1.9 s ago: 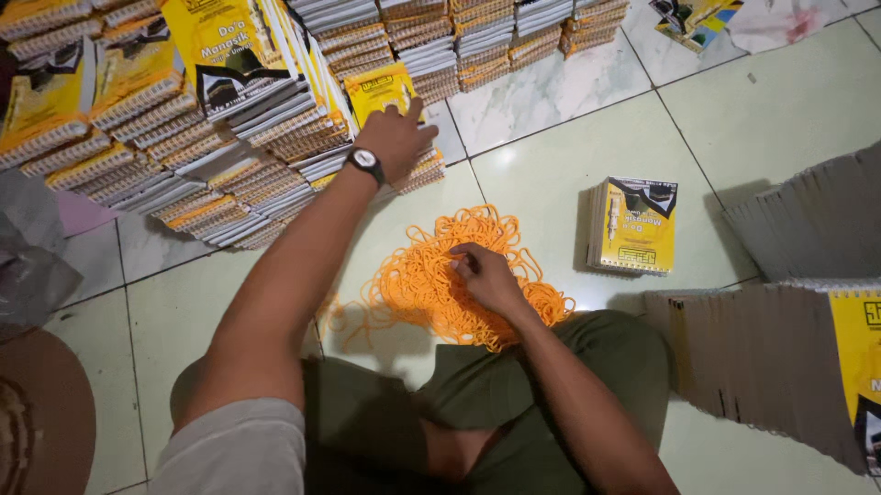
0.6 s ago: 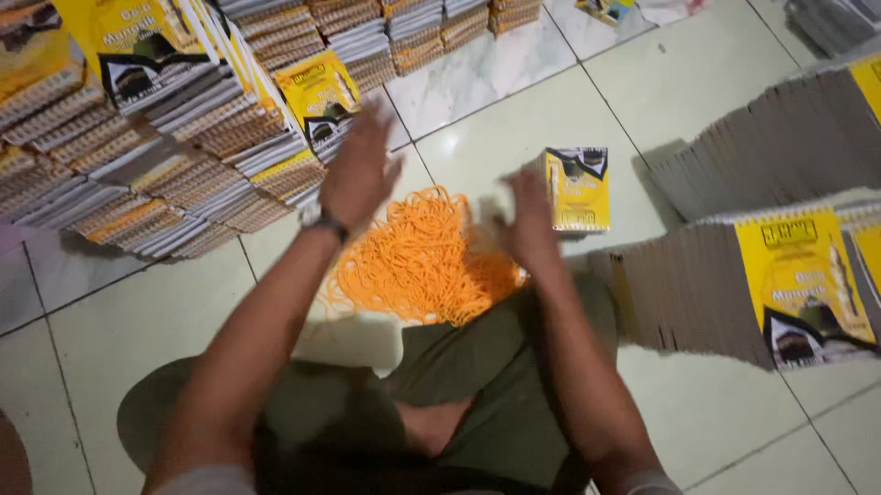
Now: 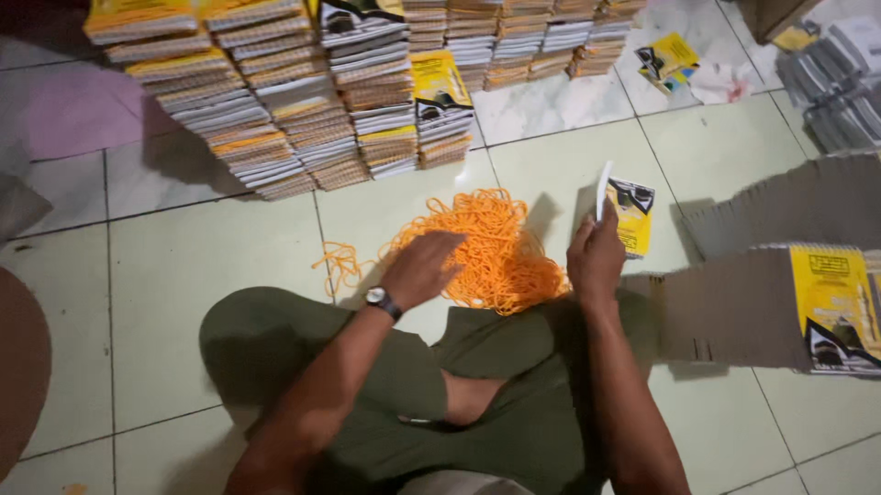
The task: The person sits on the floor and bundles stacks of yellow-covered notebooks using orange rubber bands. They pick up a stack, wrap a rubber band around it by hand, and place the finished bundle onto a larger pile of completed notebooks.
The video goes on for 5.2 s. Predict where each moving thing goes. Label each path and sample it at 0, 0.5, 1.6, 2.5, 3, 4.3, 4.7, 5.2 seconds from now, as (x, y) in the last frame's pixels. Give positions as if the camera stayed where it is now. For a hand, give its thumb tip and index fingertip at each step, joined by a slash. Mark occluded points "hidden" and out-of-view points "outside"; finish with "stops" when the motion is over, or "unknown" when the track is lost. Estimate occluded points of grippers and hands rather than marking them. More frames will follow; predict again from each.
yellow spiral notebook: (604, 195) (387, 206) (435, 269) (403, 249) (362, 210) (361, 236) (392, 254) (414, 257)
single orange cord: hidden hidden (473, 223) (532, 215) (449, 191) (505, 184) (449, 208) (463, 233)
left hand: (458, 266)/(466, 238) (390, 205)/(368, 191) (434, 241)/(433, 243) (394, 217)/(399, 212) (332, 186)/(337, 187) (349, 195)/(386, 196) (389, 214)/(409, 211) (409, 227)/(417, 222)
right hand: (588, 220)/(606, 199) (499, 211)/(504, 206) (480, 217)/(474, 220) (569, 210)/(560, 218) (538, 205)/(535, 202) (615, 198)/(606, 176) (489, 221)/(495, 186) (467, 237)/(466, 228)

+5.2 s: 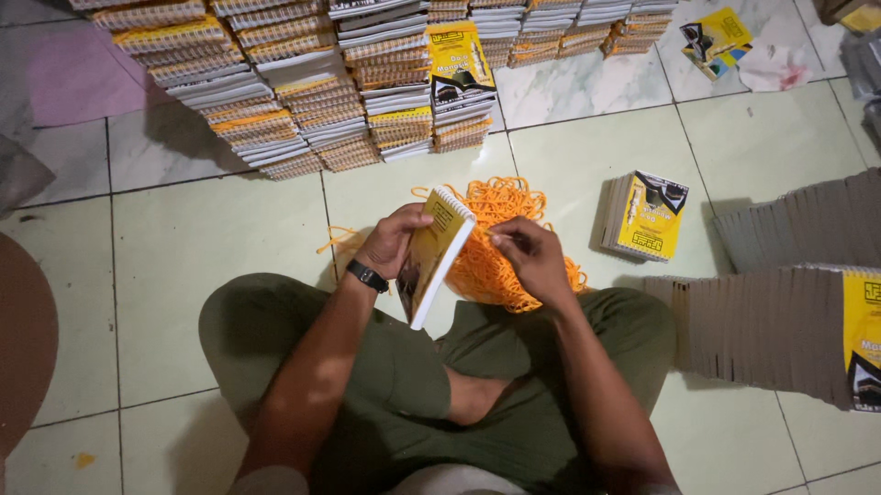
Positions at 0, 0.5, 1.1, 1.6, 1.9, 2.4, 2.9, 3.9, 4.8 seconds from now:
yellow spiral notebook: (435, 256) (452, 251) (455, 254) (458, 255) (457, 261) (461, 257) (462, 254) (457, 256) (458, 261)
single orange cord: (487, 234) (528, 216) (509, 219) (502, 230) (503, 234) (507, 230) (511, 223) (505, 230) (494, 234)
left hand: (432, 224)/(440, 219) (445, 223)/(457, 214) (454, 229)/(463, 219) (462, 231)/(467, 221) (467, 239)/(471, 227) (468, 235)/(472, 225) (466, 233)/(470, 224) (465, 234)/(469, 224) (466, 243)/(471, 235)
right hand: (491, 238)/(491, 229) (528, 220)/(533, 212) (514, 223)/(515, 216) (497, 233)/(509, 199) (483, 239)/(508, 195) (486, 238)/(519, 191) (523, 228)/(532, 183) (506, 237)/(522, 190) (486, 240)/(503, 192)

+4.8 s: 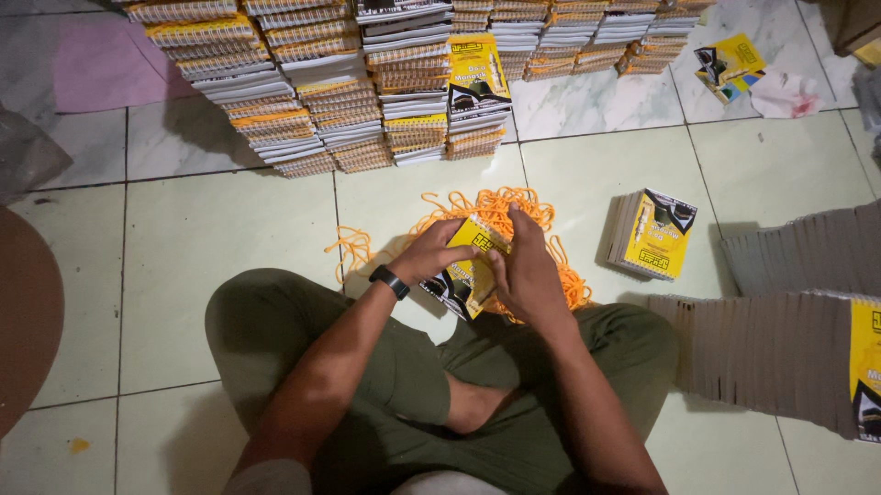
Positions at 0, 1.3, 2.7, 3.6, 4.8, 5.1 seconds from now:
single orange cord: (504, 243) (524, 234) (517, 235) (396, 217) (480, 235) (475, 235)
left hand: (475, 251)/(480, 243) (473, 239)/(477, 228) (473, 244)/(479, 231) (354, 169)/(369, 159) (481, 229)/(493, 229) (476, 224)/(486, 223)
right hand: (495, 249)/(515, 202) (537, 240)/(536, 210) (519, 238)/(518, 222) (485, 257)/(490, 235) (486, 246)/(480, 240) (482, 251)/(477, 244)

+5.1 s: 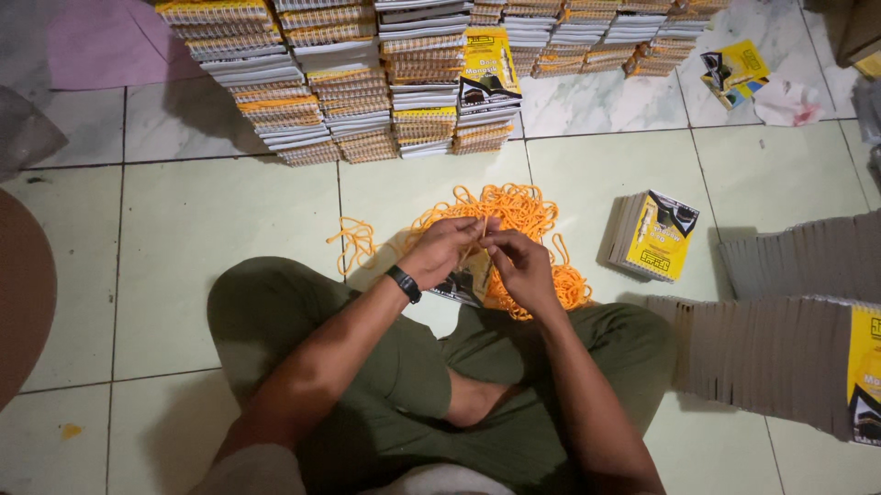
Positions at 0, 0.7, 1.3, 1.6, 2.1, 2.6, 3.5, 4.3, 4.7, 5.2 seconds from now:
single orange cord: (483, 231) (457, 216) (451, 213) (449, 213) (448, 212) (449, 213) (491, 246) (493, 234) (493, 244) (487, 254)
left hand: (484, 220)/(495, 220) (450, 189)/(464, 182) (431, 177)/(445, 171) (429, 177)/(441, 169) (429, 176)/(442, 169) (428, 176)/(442, 168) (489, 252)/(492, 263) (493, 244)/(489, 226) (491, 238)/(496, 241) (489, 264)/(487, 262)
right hand: (489, 247)/(484, 240) (518, 267)/(510, 258) (547, 264)/(552, 266) (553, 267)/(562, 268) (555, 269)/(565, 267) (558, 266)/(568, 265) (496, 253)/(494, 231) (508, 241)/(513, 238) (491, 249)/(497, 245) (486, 255)/(489, 256)

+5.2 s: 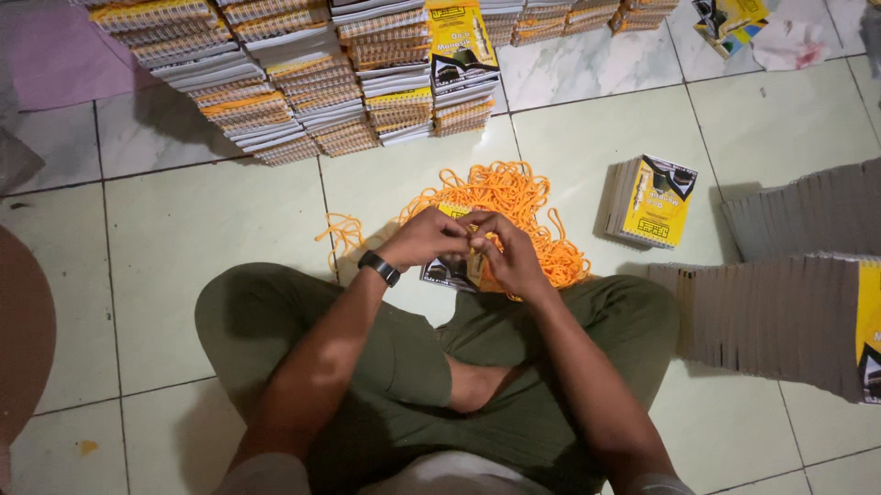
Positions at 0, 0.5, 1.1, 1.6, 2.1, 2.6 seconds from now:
single orange cord: (471, 238) (476, 219) (481, 220) (475, 222) (484, 219) (475, 225)
left hand: (474, 247)/(473, 246) (467, 218)/(478, 212) (475, 217)/(483, 211) (474, 223)/(477, 216) (481, 220)/(483, 218) (469, 215)/(460, 220)
right hand: (470, 239)/(474, 240) (487, 212)/(488, 220) (484, 213)/(490, 213) (478, 220)/(477, 219) (490, 213)/(482, 220) (478, 225)/(478, 220)

